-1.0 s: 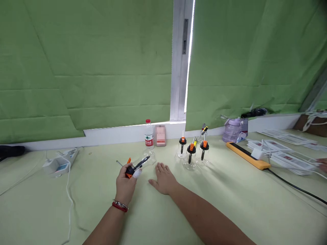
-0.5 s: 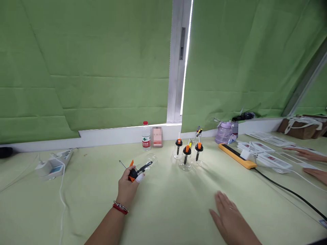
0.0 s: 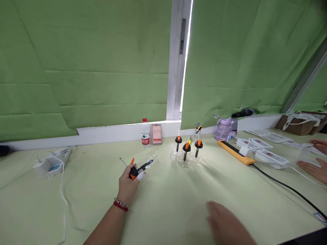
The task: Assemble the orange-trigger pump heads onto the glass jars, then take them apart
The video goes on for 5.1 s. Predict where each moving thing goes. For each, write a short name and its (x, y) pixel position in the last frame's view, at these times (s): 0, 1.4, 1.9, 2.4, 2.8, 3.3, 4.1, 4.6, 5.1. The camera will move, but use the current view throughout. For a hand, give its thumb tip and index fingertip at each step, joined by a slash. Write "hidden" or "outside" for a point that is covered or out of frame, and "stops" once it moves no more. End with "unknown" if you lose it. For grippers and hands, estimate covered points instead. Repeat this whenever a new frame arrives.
clear glass jar: (150, 163) (157, 172) (157, 172) (159, 172) (159, 175) (150, 188) (147, 185) stops
black pump head with metal spout: (134, 172) (142, 177) (141, 178) (144, 174) (144, 175) (146, 168) (148, 165) stops
orange trigger lever: (132, 161) (142, 166) (143, 164) (146, 162) (148, 163) (154, 168) (156, 166) stops
black pump cylinder with spring: (148, 163) (156, 172) (157, 172) (158, 172) (159, 175) (149, 184) (147, 182) stops
small metal nozzle tip: (120, 158) (132, 159) (134, 156) (140, 152) (144, 151) (163, 163) stops
left hand: (143, 174)/(137, 165) (150, 181)/(146, 171) (150, 182)/(147, 170) (147, 180)/(150, 166) (147, 180)/(148, 164) (150, 167)/(149, 165) (150, 163)/(150, 162) (147, 161)/(150, 162) (147, 162)/(149, 162)

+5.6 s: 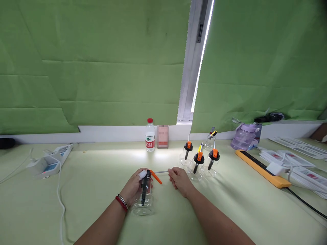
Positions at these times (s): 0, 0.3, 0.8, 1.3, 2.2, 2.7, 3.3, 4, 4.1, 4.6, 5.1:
clear glass jar: (144, 201) (143, 201) (143, 202) (143, 202) (144, 201) (143, 201) (164, 192) (164, 191) (163, 189) (165, 193) (164, 192)
black pump head with metal spout: (148, 175) (147, 174) (147, 175) (148, 175) (147, 173) (143, 174) (143, 177) (146, 187) (146, 186) (147, 188) (147, 189)
orange trigger lever: (156, 178) (156, 177) (156, 177) (156, 178) (155, 176) (152, 175) (150, 168) (152, 171) (152, 171) (153, 173) (154, 173)
black pump cylinder with spring: (144, 197) (143, 198) (144, 198) (143, 198) (144, 196) (143, 198) (161, 190) (163, 190) stops
left hand: (148, 171)/(150, 172) (148, 171)/(150, 172) (147, 171)/(150, 173) (147, 172)/(150, 173) (147, 171)/(149, 171) (145, 171)/(146, 172) (149, 173)/(150, 173) (152, 174)/(149, 182) stops
right hand: (169, 169)/(170, 175) (169, 168)/(169, 175) (168, 169)/(168, 174) (168, 172)/(168, 172) (169, 172)/(169, 173) (165, 176)/(165, 172) (173, 184)/(163, 190) (170, 210)/(168, 180) (173, 194)/(172, 176) (173, 197)/(170, 178) (173, 201)/(161, 193)

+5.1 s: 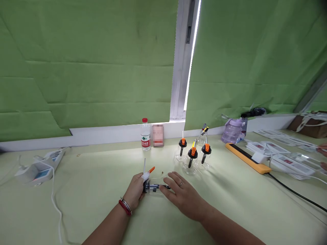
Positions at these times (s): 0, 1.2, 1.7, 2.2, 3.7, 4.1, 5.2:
clear glass jar: (161, 187) (164, 192) (207, 183) (211, 174) stops
black pump head with metal spout: (146, 186) (152, 192) (143, 182) (143, 183) (148, 174) stops
orange trigger lever: (151, 170) (157, 174) (146, 167) (147, 168) (152, 189) (151, 188) (154, 190)
black pump cylinder with spring: (160, 187) (164, 193) (159, 180) (160, 181) (161, 175) stops
left hand: (151, 172)/(148, 182) (154, 177)/(153, 185) (145, 172)/(146, 178) (145, 172)/(146, 178) (153, 179)/(152, 173) (151, 175)/(150, 173) (151, 176)/(150, 176)
right hand: (171, 194)/(159, 188) (170, 192)/(164, 182) (202, 185)/(205, 173) (202, 178)/(218, 162) (165, 175)/(163, 175) (165, 175)/(162, 174) (164, 176)/(158, 173)

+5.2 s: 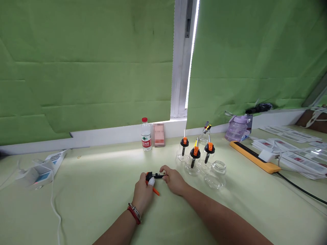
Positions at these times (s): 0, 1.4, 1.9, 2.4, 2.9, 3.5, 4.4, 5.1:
black pump head with metal spout: (149, 176) (149, 176) (149, 175) (149, 175) (149, 175) (147, 173) (145, 170) (146, 170)
orange trigger lever: (156, 192) (156, 190) (156, 190) (156, 191) (156, 191) (153, 188) (149, 185) (150, 185)
black pump cylinder with spring: (160, 176) (160, 175) (161, 176) (161, 175) (161, 175) (163, 174) (173, 171) (177, 171)
left hand: (152, 177)/(151, 178) (152, 177)/(151, 178) (152, 176)/(151, 178) (152, 176)/(151, 178) (152, 176)/(151, 178) (151, 175)/(150, 175) (149, 172)/(146, 170) (149, 172)/(147, 171)
right hand: (166, 177)/(160, 174) (165, 177)/(161, 173) (165, 176)/(160, 173) (165, 176)/(160, 173) (165, 176)/(161, 173) (167, 175)/(164, 174) (178, 171)/(176, 171) (182, 172)/(179, 172)

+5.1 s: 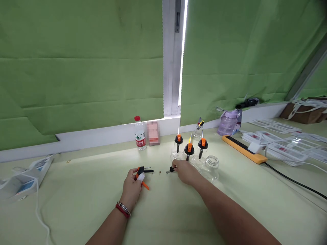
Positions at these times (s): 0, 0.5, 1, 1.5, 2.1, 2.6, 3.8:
black pump cylinder with spring: (172, 169) (172, 168) (174, 167) (171, 167) (167, 171) (165, 170) (167, 172)
right hand: (177, 169)/(175, 170) (174, 166)/(174, 170) (176, 165)/(176, 168) (173, 168)/(174, 169) (169, 174)/(167, 172) (168, 172)/(166, 171) (154, 185)/(150, 174)

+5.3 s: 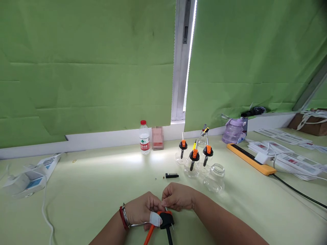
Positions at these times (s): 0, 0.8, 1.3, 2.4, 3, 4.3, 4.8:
black pump head with metal spout: (167, 220) (142, 175) (167, 163) (122, 178) (111, 182) (101, 188) (101, 188)
orange trigger lever: (150, 232) (138, 191) (141, 187) stops
thin metal plunger rod: (167, 210) (151, 184) stops
conical glass jar with orange-trigger pump: (192, 165) (192, 165) (192, 165) (192, 165) (195, 169) (149, 234) (143, 226)
left hand: (163, 222)/(166, 221) (140, 178)/(142, 176) (144, 176)/(144, 175) (131, 175)/(126, 168) (116, 182)/(109, 172) (149, 208)/(157, 186) (148, 191)/(151, 190)
right hand: (163, 205)/(167, 205) (154, 190)/(155, 194) (170, 165)/(169, 168) (183, 162)/(181, 159) (192, 161)/(192, 152) (173, 174)/(176, 186) (169, 180)/(171, 186)

